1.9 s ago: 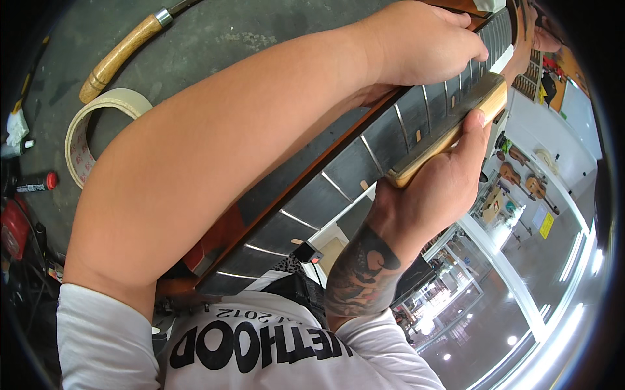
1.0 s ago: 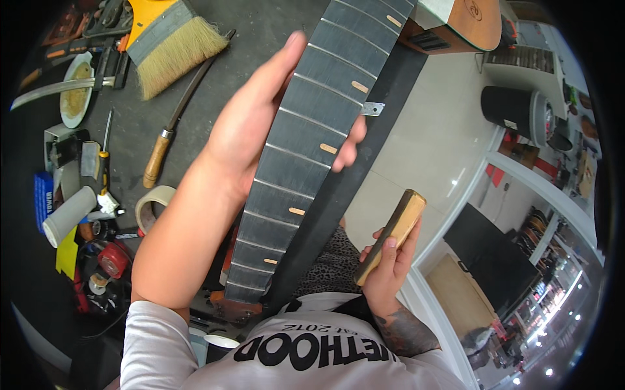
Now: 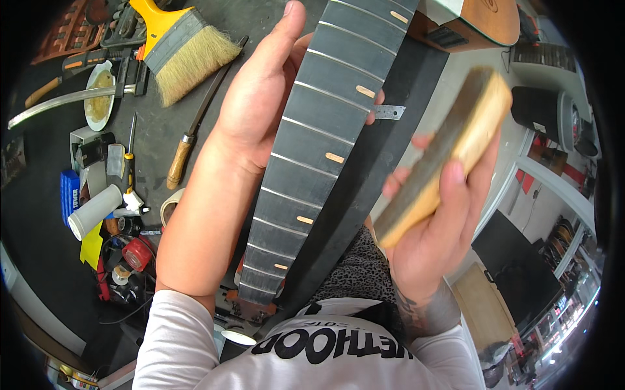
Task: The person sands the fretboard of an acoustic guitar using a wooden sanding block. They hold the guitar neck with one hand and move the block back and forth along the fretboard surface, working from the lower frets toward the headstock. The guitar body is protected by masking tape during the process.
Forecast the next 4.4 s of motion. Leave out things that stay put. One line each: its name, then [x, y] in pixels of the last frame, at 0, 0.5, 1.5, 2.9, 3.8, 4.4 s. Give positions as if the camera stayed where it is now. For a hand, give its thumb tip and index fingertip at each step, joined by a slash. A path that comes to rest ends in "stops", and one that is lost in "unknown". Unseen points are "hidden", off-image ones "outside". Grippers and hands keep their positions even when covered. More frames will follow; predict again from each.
wooden sanding block: [447, 156] [429, 104] [407, 171] [409, 182] [385, 199] [373, 221]
acoustic guitar: [332, 97] [368, 93] [383, 108] [387, 131] stops
left hand: [279, 11]/[362, 39] [312, 1]/[389, 42] [335, 5]/[417, 55] [345, 10]/[418, 48] [356, 9]/[423, 41] outside/[421, 41]
right hand: [462, 158]/[481, 120] [454, 85]/[457, 52] [435, 116]/[451, 65] [449, 131]/[437, 80] [401, 193]/[424, 126] [383, 227]/[420, 157]

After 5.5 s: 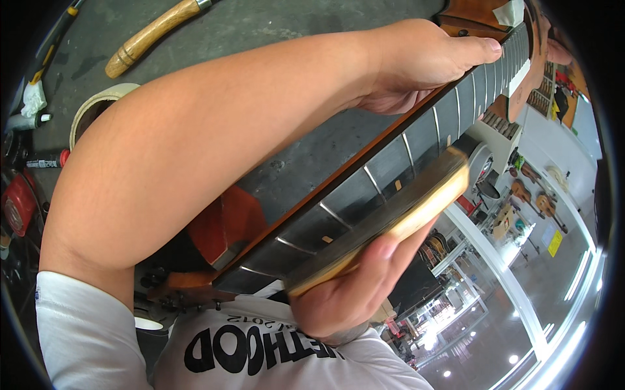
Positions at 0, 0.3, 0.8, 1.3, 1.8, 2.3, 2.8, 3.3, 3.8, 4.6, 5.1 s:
wooden sanding block: [386, 222] [458, 158] [398, 204] [383, 226] [465, 153] [493, 123] [467, 151] [399, 212] [423, 209] [393, 213] [414, 199]
left hand: [489, 56]/[491, 93] [496, 49]/[499, 82] [486, 47]/[489, 77] [494, 55]/[497, 79] [497, 42]/[498, 101] [502, 41]/[506, 104] [502, 38]/[502, 97] [501, 44]/[499, 103] [510, 42]/[512, 105] [494, 36]/[497, 96] [497, 37]/[500, 95]
right hand: [428, 235]/[439, 178] [486, 154]/[485, 132] [441, 210]/[450, 159] [415, 240]/[434, 190] [499, 145]/[489, 120] [521, 114]/[505, 93] [490, 140]/[487, 125] [435, 227]/[444, 176] [460, 213]/[468, 170] [431, 217]/[451, 179] [448, 200]/[458, 156]

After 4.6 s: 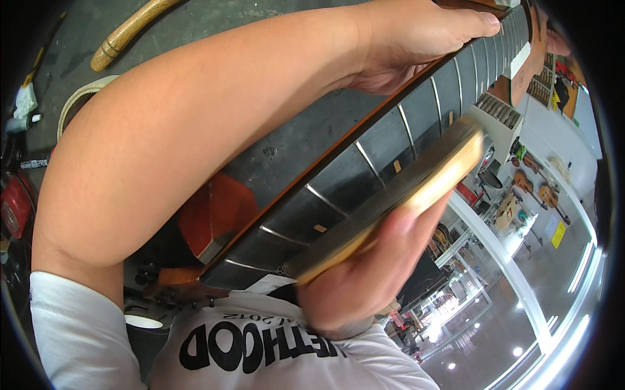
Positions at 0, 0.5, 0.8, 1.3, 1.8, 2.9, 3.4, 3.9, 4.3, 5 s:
wooden sanding block: [395, 203] [418, 189] [486, 128] [389, 214] [407, 193] [489, 126] [467, 145] [377, 224] [388, 236] [372, 248]
acoustic guitar: [418, 115] [416, 119] [424, 118] [421, 117] [421, 116] [429, 114] [427, 111] [411, 110] [360, 73] [357, 45]
left hand: [497, 19]/[502, 82] [501, 20]/[505, 81] [509, 27]/[511, 90] [505, 23]/[505, 82] [496, 20]/[494, 79] [509, 30]/[508, 89] [506, 23]/[508, 82] [503, 29]/[501, 76] outside/[463, 89] outside/[377, 87]
right hand: [437, 207]/[457, 168] [455, 189]/[463, 144] [510, 124]/[499, 103] [432, 231]/[455, 178] [446, 198]/[463, 150] [523, 122]/[510, 100] [483, 153]/[479, 134] [406, 241]/[426, 190] [398, 243]/[416, 216] [380, 253]/[395, 231]

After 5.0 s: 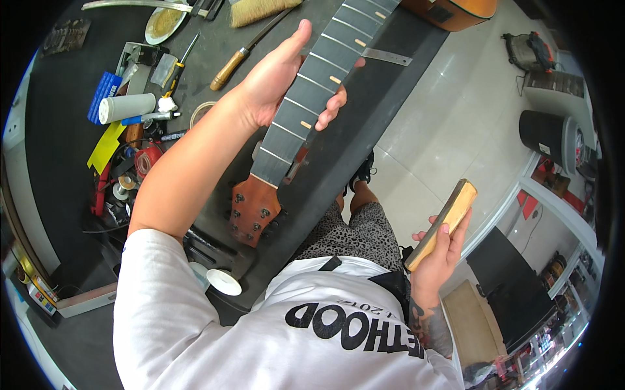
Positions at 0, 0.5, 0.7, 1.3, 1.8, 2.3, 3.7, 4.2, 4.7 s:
wooden sanding block: [442, 223] [461, 236] [474, 234] [518, 203] [560, 153] [546, 216] [544, 270] [556, 229] hidden
acoustic guitar: [342, 49] [377, 8] outside outside outside outside outside outside outside
wide yellow-handled paintbrush: [259, 9] [259, 9] [259, 9] [259, 9] [259, 9] outside hidden [230, 36] [236, 12]
left hand: [304, 21]/[363, 65] outside/[393, 18] outside/[343, 2] [204, 73]/[200, 64] [224, 40]/[194, 27] outside unknown
right hand: [447, 223]/[467, 206] [466, 235]/[486, 218] [478, 235]/[498, 216] [523, 201]/[532, 185] [563, 150]/[566, 137] [551, 214]/[557, 202] [549, 272]/[560, 259] [560, 227]/[573, 211] unknown

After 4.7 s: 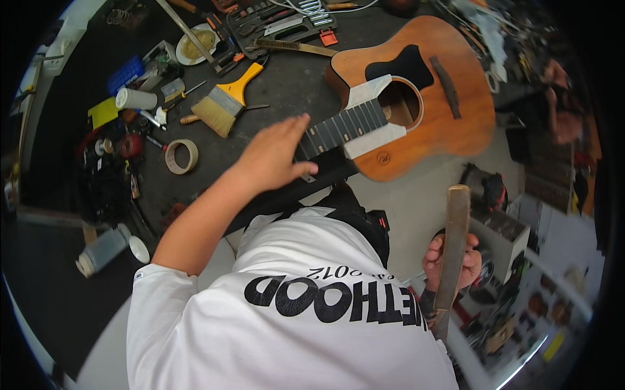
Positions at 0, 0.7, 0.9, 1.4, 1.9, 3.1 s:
wooden sanding block: [452, 255] [487, 115] [427, 80] [379, 95] [377, 102] [336, 118]
acoustic guitar: [363, 119] [360, 118] [354, 120] [351, 125] [358, 135] [310, 147]
left hand: [310, 164]/[305, 114] [324, 153]/[316, 119] [293, 172]/[284, 138] [220, 211]/[191, 204] [210, 221]/[185, 228] [230, 198]/[190, 229]
right hand: [466, 255]/[473, 234] [490, 123]/[466, 113] [439, 96]/[421, 81] [404, 99]/[370, 80] [401, 99]/[369, 88] [360, 112]/[321, 107]

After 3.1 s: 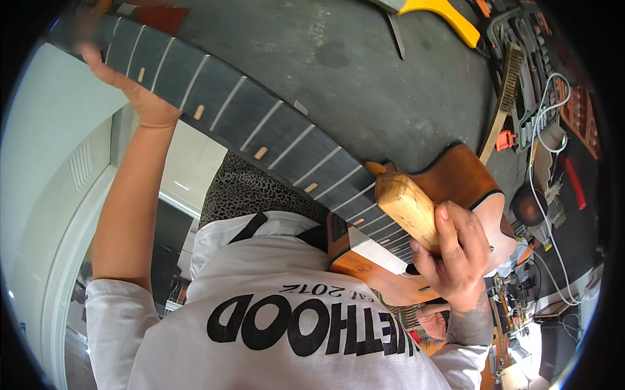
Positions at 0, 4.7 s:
wooden sanding block: [410, 212] [422, 172]
acoustic guitar: [361, 205] [386, 229]
left hand: [188, 54]/[89, 50] [173, 24]/[85, 41]
right hand: [420, 236]/[433, 205] [422, 218]/[438, 144]

